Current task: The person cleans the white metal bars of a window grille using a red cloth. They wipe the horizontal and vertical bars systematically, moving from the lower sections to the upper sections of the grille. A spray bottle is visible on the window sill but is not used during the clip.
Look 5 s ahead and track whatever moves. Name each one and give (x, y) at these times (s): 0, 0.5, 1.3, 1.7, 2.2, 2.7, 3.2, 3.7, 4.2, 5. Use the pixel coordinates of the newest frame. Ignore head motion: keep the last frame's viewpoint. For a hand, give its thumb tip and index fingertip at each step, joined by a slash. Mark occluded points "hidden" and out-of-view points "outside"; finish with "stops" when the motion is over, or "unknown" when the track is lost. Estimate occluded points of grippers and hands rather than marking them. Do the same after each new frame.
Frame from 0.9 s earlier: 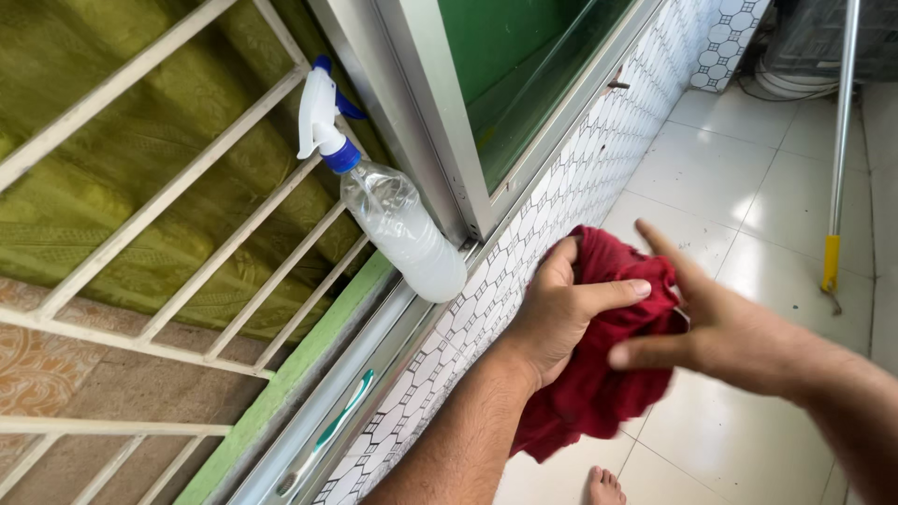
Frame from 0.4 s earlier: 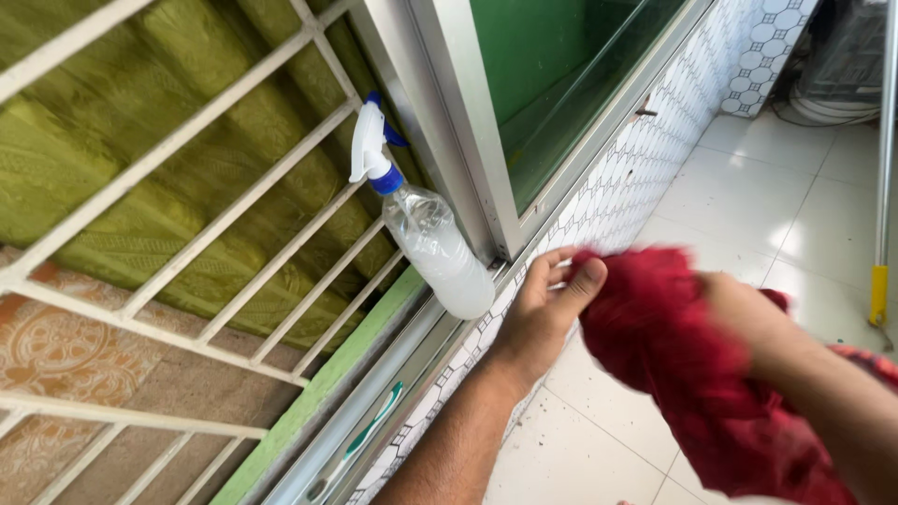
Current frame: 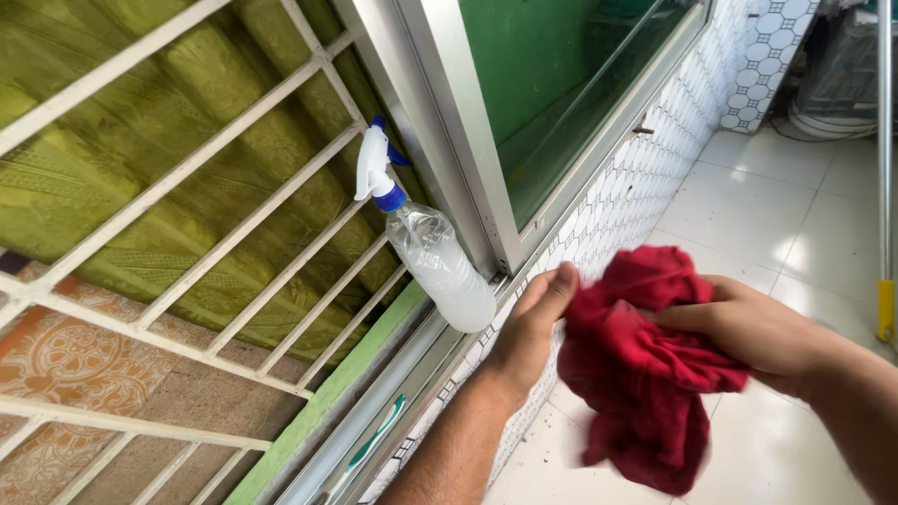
red patterned cloth: (645, 358) (614, 380) (641, 336) (621, 330) (649, 318) (580, 376) (463, 448) (387, 501) (377, 484) (407, 346)
green and white toothbrush: (366, 449) (366, 449) (366, 449) (366, 449) (366, 449) (366, 449) (366, 449) (366, 449) (389, 381) (425, 271)
left hand: (561, 269)/(584, 277) (569, 273)/(577, 268) (605, 299)/(599, 285) (538, 231)/(569, 246) (621, 299)/(597, 267) (540, 338)/(552, 327) (436, 412)/(445, 392) (336, 454)/(369, 429) (327, 442)/(365, 412) (366, 302)/(392, 288)
right hand: (658, 327)/(640, 314) (659, 322)/(643, 310) (618, 254)/(636, 211) (607, 342)/(612, 288) (668, 283)/(655, 241) (555, 359)/(564, 342) (502, 330)/(486, 347) (403, 422)/(395, 402) (423, 395)/(413, 384) (477, 285)/(510, 272)

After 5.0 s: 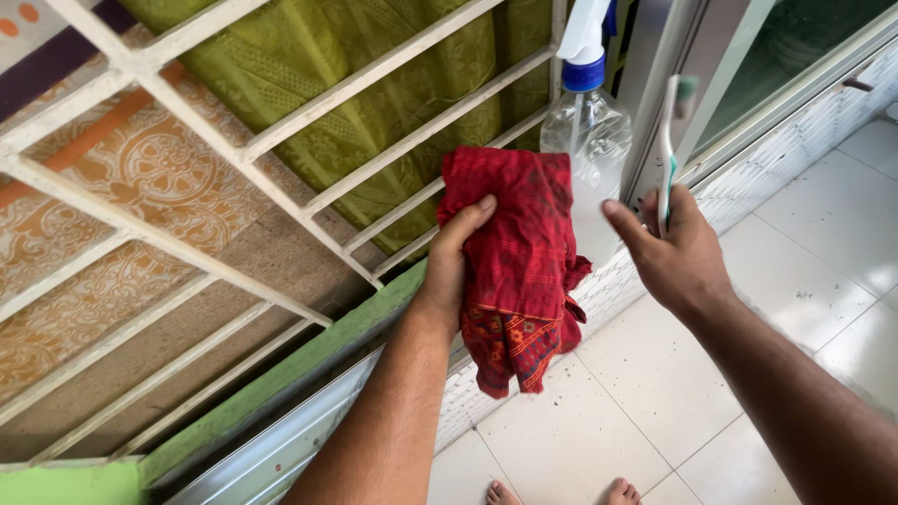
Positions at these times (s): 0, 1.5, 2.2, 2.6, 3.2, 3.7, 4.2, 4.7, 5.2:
red patterned cloth: (516, 264) (589, 286) (736, 314) (773, 260) (713, 217) (636, 194) (632, 202) (604, 249) (578, 316)
clear spray bottle: (589, 147) (762, 254) outside outside (846, 244) (734, 233) (737, 230) (707, 278) (696, 317)
green and white toothbrush: (669, 161) outside hidden hidden outside outside outside outside hidden
aluminium-framed sliding glass window: (779, 70) (779, 70) (779, 70) (779, 70) outside outside outside outside outside
left hand: (485, 200)/(510, 192) (567, 188)/(596, 190) (811, 160)/(806, 193) (707, 105)/(558, 99) (715, 85)/(564, 61) (672, 107)/(634, 78) (647, 119)/(602, 90) (613, 169)/(566, 121) (538, 234)/(484, 174)
right hand: (609, 213)/(642, 208) (729, 293)/(768, 234) outside/(838, 233) outside (850, 236)/(849, 196) (738, 205)/(764, 189) (734, 192)/(779, 187) (687, 250)/(754, 227) (655, 318)/(717, 263)

